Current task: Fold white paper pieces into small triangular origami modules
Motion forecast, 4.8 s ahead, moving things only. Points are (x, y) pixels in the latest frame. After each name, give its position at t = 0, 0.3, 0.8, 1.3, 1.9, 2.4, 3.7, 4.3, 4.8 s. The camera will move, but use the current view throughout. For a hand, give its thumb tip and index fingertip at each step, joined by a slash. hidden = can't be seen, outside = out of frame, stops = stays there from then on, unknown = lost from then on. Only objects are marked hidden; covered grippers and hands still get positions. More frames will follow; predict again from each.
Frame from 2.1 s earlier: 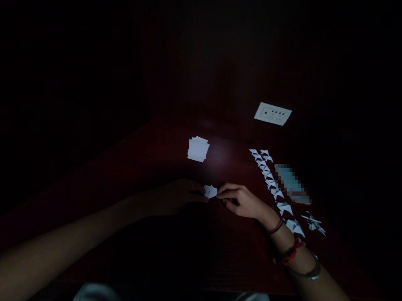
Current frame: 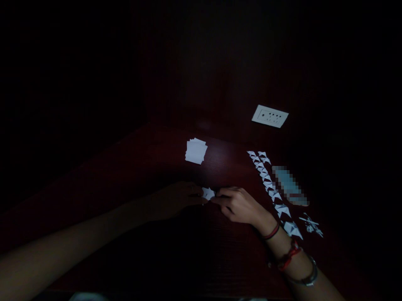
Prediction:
small folded white origami module: (208, 194) (208, 195) (209, 195) (210, 198) (212, 198) (214, 200) stops
right hand: (222, 206)/(210, 201) (221, 205)/(211, 202) (223, 203)/(216, 202) (222, 203)/(213, 202) (217, 195)/(213, 189) (216, 197)/(215, 193) (220, 201)/(208, 202) (221, 204)/(211, 203) (221, 201)/(209, 200)

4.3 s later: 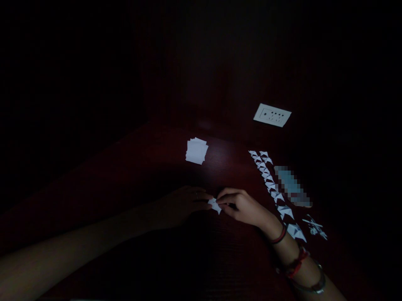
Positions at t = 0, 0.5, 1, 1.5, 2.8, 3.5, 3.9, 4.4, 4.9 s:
left hand: (193, 210)/(213, 208) (193, 209)/(214, 209) (194, 209)/(214, 208) (194, 208)/(214, 208) (195, 206)/(214, 209) (190, 207)/(214, 208) (202, 205)/(217, 201) (206, 201)/(213, 200) (198, 199)/(213, 199)
right hand: (224, 207)/(213, 206) (224, 203)/(212, 202) (223, 204)/(214, 206) (225, 205)/(216, 207) (228, 205)/(221, 207) (226, 207)/(219, 205) (222, 210)/(215, 200) (232, 195)/(221, 186) (223, 198)/(220, 181)

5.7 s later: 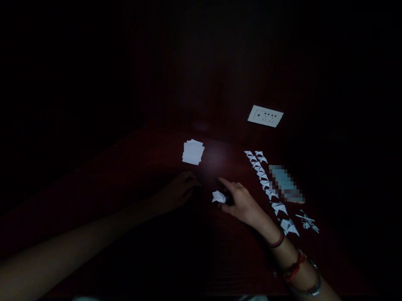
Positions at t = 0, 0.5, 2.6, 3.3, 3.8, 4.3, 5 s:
white paper slip with printed back: hidden hidden hidden hidden (188, 156) (192, 152) (183, 173)
right hand: (221, 205)/(219, 178) (224, 207)/(220, 178) (246, 145)/(242, 146) (194, 162)/(192, 153) (192, 161)/(190, 159) (208, 162)/(205, 163) (199, 182)/(195, 185)

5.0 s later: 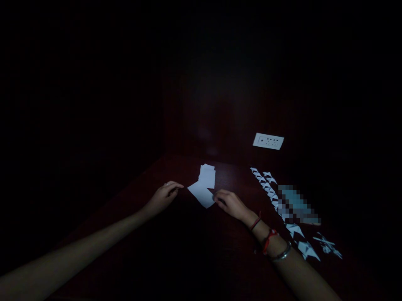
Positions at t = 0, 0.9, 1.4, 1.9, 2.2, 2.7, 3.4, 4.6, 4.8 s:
white paper slip with printed back: (202, 195) (217, 216) (213, 217) (213, 217) (213, 217) (214, 212) (213, 205) (228, 220) (229, 221)
plain white paper slip: (207, 177) (207, 177) (211, 189) (207, 179) (205, 175) (209, 175) stops
left hand: (178, 190)/(184, 189) (205, 202)/(211, 197) (205, 196)/(209, 190) (197, 183)/(198, 175) (196, 183)/(197, 178) (202, 207)/(209, 199) (208, 193)/(211, 187) (211, 218)/(218, 209) (211, 218)/(218, 209)
right hand: (217, 202)/(215, 205) (237, 202)/(232, 199) (214, 178)/(215, 177) unknown

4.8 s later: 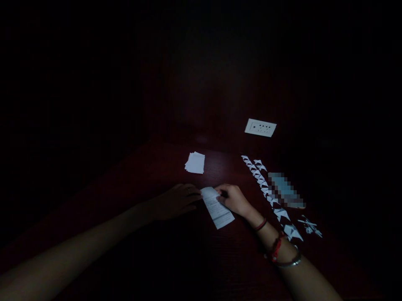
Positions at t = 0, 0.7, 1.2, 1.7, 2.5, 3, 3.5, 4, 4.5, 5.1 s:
white paper slip with printed back: (217, 208) (218, 212) (217, 212) (218, 213) (219, 212) (218, 212) (217, 212) (217, 213) (215, 214) (214, 223)
left hand: (197, 207)/(204, 198) (195, 207)/(204, 199) (197, 207)/(205, 198) (197, 205)/(205, 197) (197, 207)/(205, 197) (197, 207)/(204, 196) (196, 206)/(205, 197) (196, 204)/(204, 198) (198, 200)/(197, 197) (202, 194)/(201, 196)
right hand: (219, 198)/(213, 193) (218, 202)/(211, 201) (218, 204)/(210, 202) (219, 205)/(210, 203) (220, 200)/(206, 196) (217, 196)/(209, 197) (232, 201)/(222, 205) (218, 199)/(215, 197) (209, 201)/(209, 199) (211, 198)/(208, 200)

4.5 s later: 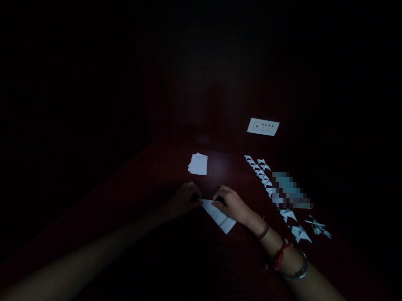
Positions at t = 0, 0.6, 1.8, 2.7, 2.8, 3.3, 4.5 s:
white paper slip with printed back: (219, 216) (219, 223) (203, 193) (220, 220) (214, 216) (204, 199) (223, 214)
left hand: (202, 202)/(201, 198) (206, 196)/(205, 198) (191, 182)/(190, 186) (200, 194)/(203, 196) (198, 192)/(200, 194) (189, 183)/(190, 185) (197, 194)/(202, 195)
right hand: (214, 203)/(213, 201) (215, 199)/(213, 202) (228, 191)/(228, 194) (216, 202)/(213, 203) (217, 201)/(214, 203) (222, 197)/(219, 199) (221, 198)/(217, 192)

